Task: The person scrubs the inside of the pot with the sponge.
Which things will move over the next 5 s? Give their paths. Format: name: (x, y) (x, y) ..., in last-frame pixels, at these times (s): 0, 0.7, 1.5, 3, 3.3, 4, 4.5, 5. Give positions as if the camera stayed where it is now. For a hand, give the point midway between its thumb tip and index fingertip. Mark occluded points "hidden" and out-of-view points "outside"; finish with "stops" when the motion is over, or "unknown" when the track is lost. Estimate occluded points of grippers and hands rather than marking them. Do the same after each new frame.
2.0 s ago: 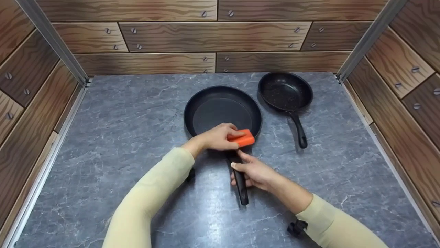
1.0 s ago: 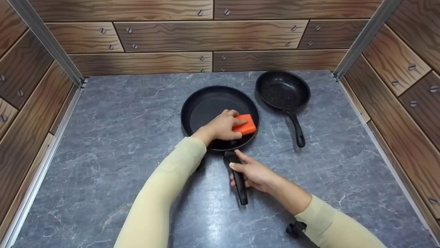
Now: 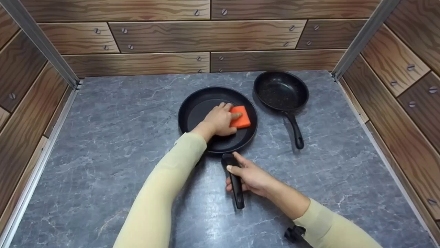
orange sponge: (239, 117) (232, 110) (215, 106) (205, 115) (204, 117) (205, 123) (208, 130) (212, 135)
left hand: (246, 125) (238, 118) (222, 114) (210, 124) (210, 127) (211, 131) (214, 139) (219, 143)

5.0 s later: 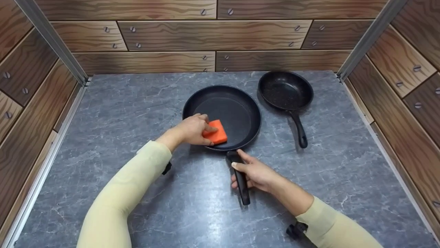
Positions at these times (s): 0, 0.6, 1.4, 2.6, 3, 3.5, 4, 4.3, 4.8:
orange sponge: (216, 132) (226, 136) (237, 134) (246, 122) (245, 118) (244, 115) (237, 108) (229, 105) (220, 104)
left hand: (222, 141) (232, 144) (244, 140) (252, 128) (251, 125) (250, 122) (244, 116) (237, 113) (228, 112)

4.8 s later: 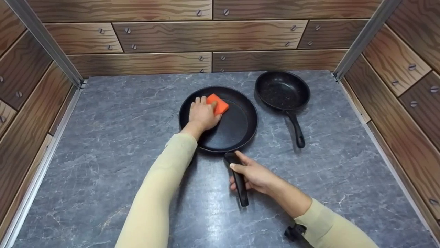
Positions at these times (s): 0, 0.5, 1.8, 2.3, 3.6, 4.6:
orange sponge: (217, 105) (211, 107) (209, 117) (213, 125) (154, 129) (144, 138)
left hand: (226, 113) (219, 115) (217, 125) (221, 132) (166, 134) (156, 142)

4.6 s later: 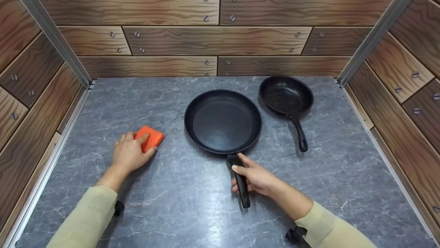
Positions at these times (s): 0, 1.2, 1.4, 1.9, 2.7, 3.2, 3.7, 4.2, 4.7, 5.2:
large black frying pan: (223, 122) (222, 123) (222, 123) (222, 123) (223, 122) (221, 122) (218, 118) (211, 113) (200, 108) (190, 104)
left hand: (160, 142) (197, 144) (203, 147) (209, 151) (212, 157) (212, 156) (208, 151) (200, 144) (189, 137) (178, 132)
right hand: (243, 162) (249, 160) (256, 156) (263, 147) (258, 154) (258, 153) (254, 149) (246, 143) (235, 137) (223, 132)

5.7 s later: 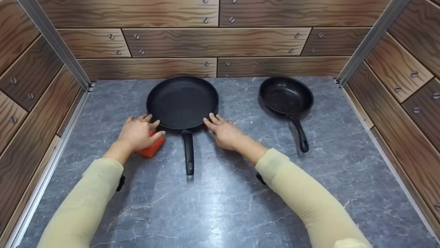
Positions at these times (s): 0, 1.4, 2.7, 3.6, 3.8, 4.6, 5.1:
large black frying pan: (183, 103) (174, 101) stops
left hand: (170, 130) (161, 126) (235, 107) (279, 118) (281, 118) (283, 124) (278, 127)
right hand: (215, 130) (205, 128) (291, 106) (310, 115) (310, 117) (307, 120) (302, 123)

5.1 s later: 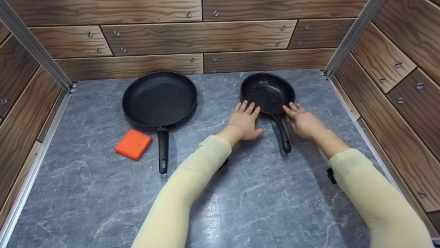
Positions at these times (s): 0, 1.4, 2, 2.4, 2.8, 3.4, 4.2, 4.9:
small speckled black frying pan: (267, 94) (250, 108) (241, 114) (234, 119) (228, 122) (222, 124) stops
left hand: (267, 122) (251, 138) (241, 146) (235, 151) unknown
right hand: (291, 117) (275, 132) (267, 138) unknown

